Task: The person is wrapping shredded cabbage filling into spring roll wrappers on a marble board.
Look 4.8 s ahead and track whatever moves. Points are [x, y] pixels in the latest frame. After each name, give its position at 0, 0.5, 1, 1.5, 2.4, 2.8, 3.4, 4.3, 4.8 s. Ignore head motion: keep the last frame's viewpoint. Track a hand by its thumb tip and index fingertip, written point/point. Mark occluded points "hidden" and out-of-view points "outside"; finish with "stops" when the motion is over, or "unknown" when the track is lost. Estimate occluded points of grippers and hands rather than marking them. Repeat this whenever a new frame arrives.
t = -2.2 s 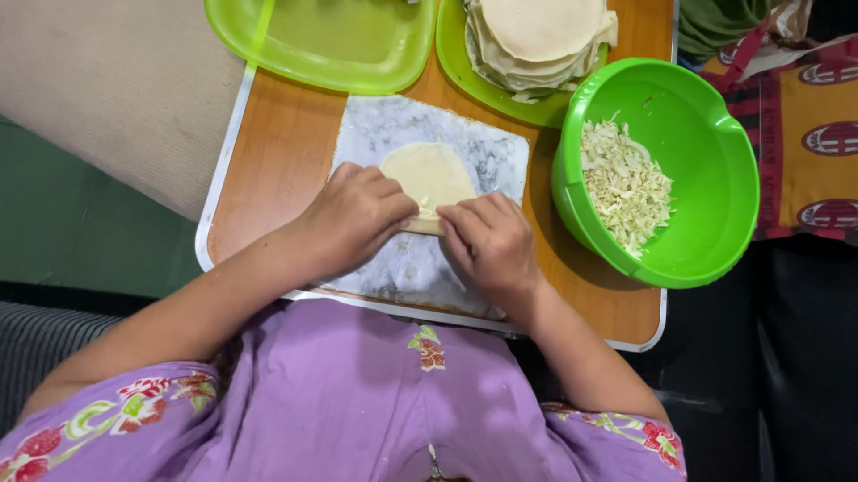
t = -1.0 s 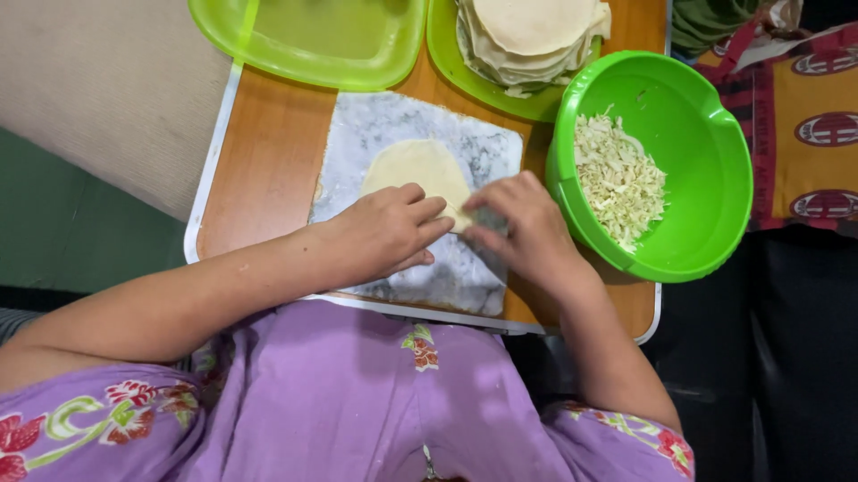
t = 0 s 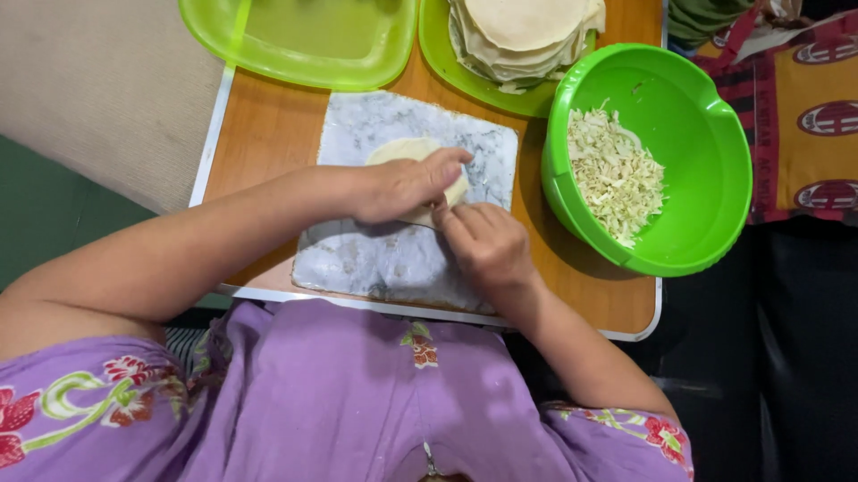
left hand: [454, 167]/[466, 157] [459, 165]/[449, 192] [430, 193]/[445, 181] [413, 226]/[432, 209] [394, 243]/[421, 224] [401, 246]/[428, 227] [393, 245]/[421, 225] [400, 233]/[401, 221] [361, 221]/[364, 200]
right hand: [442, 221]/[445, 218] [433, 227]/[429, 216] [428, 235]/[424, 222] [426, 231]/[424, 217] [434, 231]/[441, 217] [433, 230]/[447, 201] [450, 194]/[452, 181] [418, 227]/[421, 195] [405, 243]/[393, 222]

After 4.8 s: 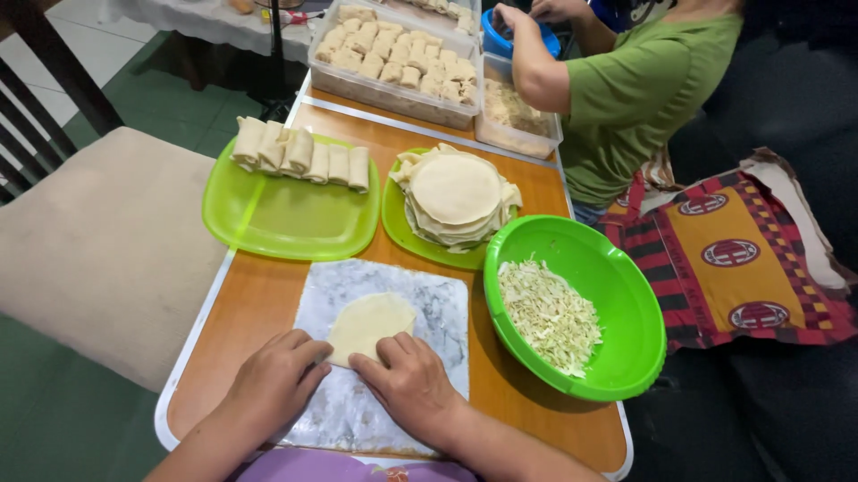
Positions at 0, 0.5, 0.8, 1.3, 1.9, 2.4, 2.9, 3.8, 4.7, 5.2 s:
left hand: [327, 368]/[329, 350] [329, 360]/[326, 352] [325, 366]/[324, 353] [328, 354]/[324, 353] [340, 362]/[345, 349] [352, 369]/[356, 356] [354, 371]/[360, 360] [362, 370]/[366, 359] [361, 387]/[367, 357] [360, 384]/[365, 358]
right hand: [365, 380]/[353, 361] [363, 376]/[352, 361] [365, 377]/[354, 362] [370, 378]/[355, 361] [361, 379]/[352, 353] [378, 367]/[372, 361] [379, 367]/[375, 361] [375, 363]/[377, 358] [374, 377]/[380, 356] [377, 369]/[374, 357]

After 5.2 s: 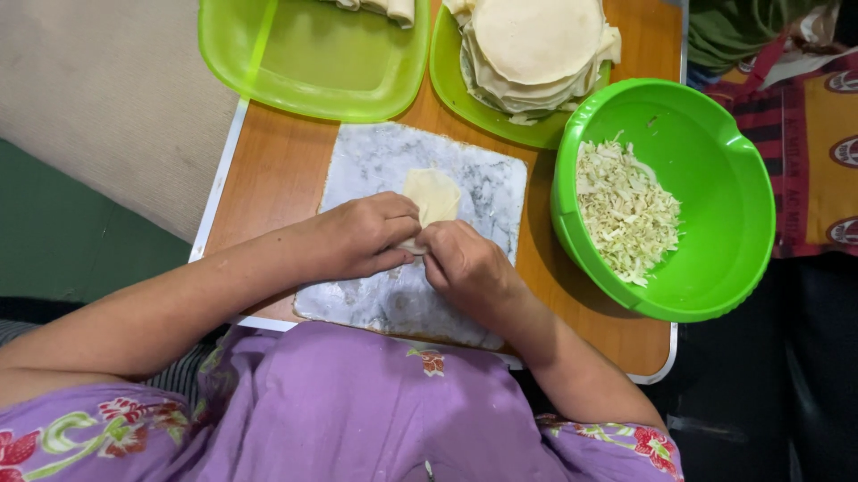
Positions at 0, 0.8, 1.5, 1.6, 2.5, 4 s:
cabbage-filled spring roll wrapper: [429, 212] [430, 208] [430, 201] [427, 200] [435, 193] [426, 188]
left hand: [408, 264]/[416, 237] [423, 208]/[426, 205] [401, 231]/[418, 216] [402, 229]/[419, 214] [419, 199]/[427, 181] [416, 180]/[418, 168]
right hand: [428, 252]/[426, 241] [444, 210]/[447, 194] [444, 215]/[445, 199] [438, 219]/[439, 200] [448, 200]/[449, 172] [443, 191]/[435, 165]

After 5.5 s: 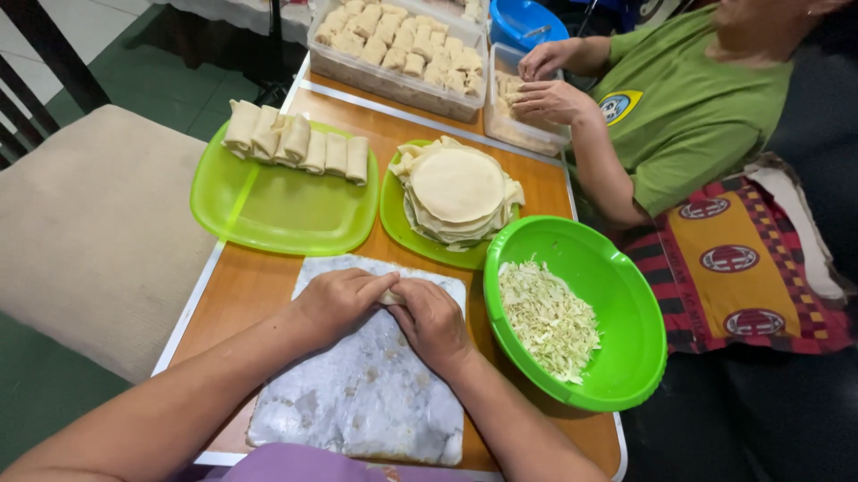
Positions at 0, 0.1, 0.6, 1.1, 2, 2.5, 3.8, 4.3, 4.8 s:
cabbage-filled spring roll wrapper: [390, 295] [388, 296] [393, 296] [393, 295] [345, 170] [327, 122] [314, 116] [314, 120] [318, 130]
left hand: [376, 302]/[394, 275] [375, 301]/[392, 277] [379, 301]/[386, 285] [376, 300]/[387, 285] [343, 169]/[341, 158] [330, 110]/[322, 93] [341, 135]/[324, 127] [362, 153]/[337, 111] [384, 188]/[376, 132]
right hand: [393, 304]/[395, 286] [393, 304]/[396, 290] [391, 306]/[396, 294] [392, 303]/[396, 288] [419, 280]/[423, 258] [413, 281]/[415, 260] stops

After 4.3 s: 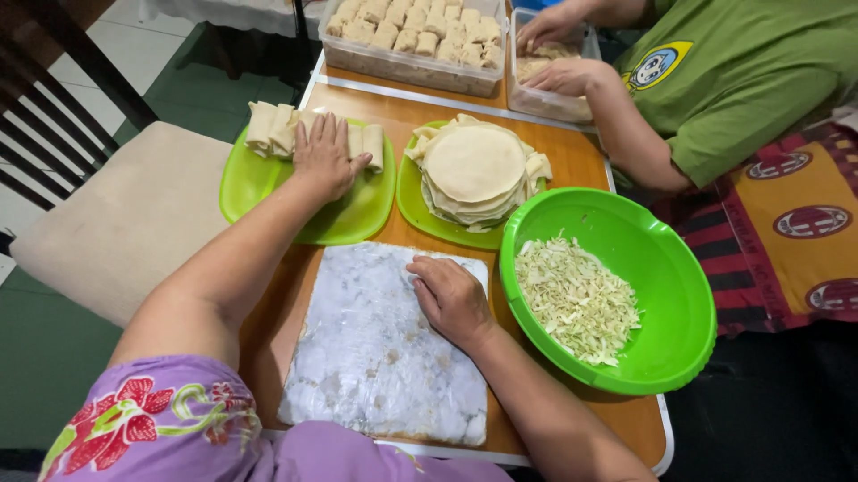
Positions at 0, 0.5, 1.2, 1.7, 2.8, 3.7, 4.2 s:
round spring roll wrapper: [475, 162] [475, 162] [475, 162] [475, 162] [457, 166] [468, 164] [478, 156]
left hand: [369, 155]/[342, 116] [388, 189]/[374, 134] [394, 274]/[411, 245] [386, 273]/[402, 252] [371, 272]/[386, 251] [422, 155]/[432, 142] [453, 127]/[458, 126]
right hand: [417, 282]/[413, 267] [419, 282]/[416, 267] [577, 221]/[581, 200] [561, 260]/[570, 230] [476, 196]/[473, 195] [508, 127]/[500, 122] [507, 125]/[503, 121]

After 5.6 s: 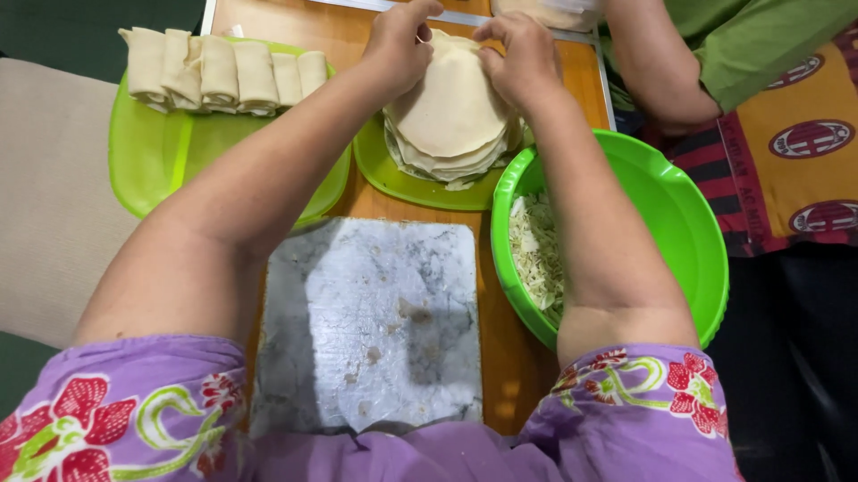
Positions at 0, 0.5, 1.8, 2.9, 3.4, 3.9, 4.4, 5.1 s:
round spring roll wrapper: [449, 102] [447, 112] [439, 108] [374, 227] [352, 257] [357, 263] [359, 268] [363, 279]
left hand: [423, 46]/[437, 12] [445, 59]/[459, 7] [446, 136]/[435, 80] [344, 238]/[356, 218] [368, 309]/[372, 297] [344, 287]/[341, 276] [338, 319]/[355, 301] [344, 256]/[325, 243]
right hand: [481, 53]/[481, 36] [447, 72]/[450, 61] [458, 100]/[445, 94] [421, 211]/[396, 198] [380, 319]/[381, 277] [391, 265]/[391, 256] [435, 286]/[414, 283] [394, 264]/[405, 250]

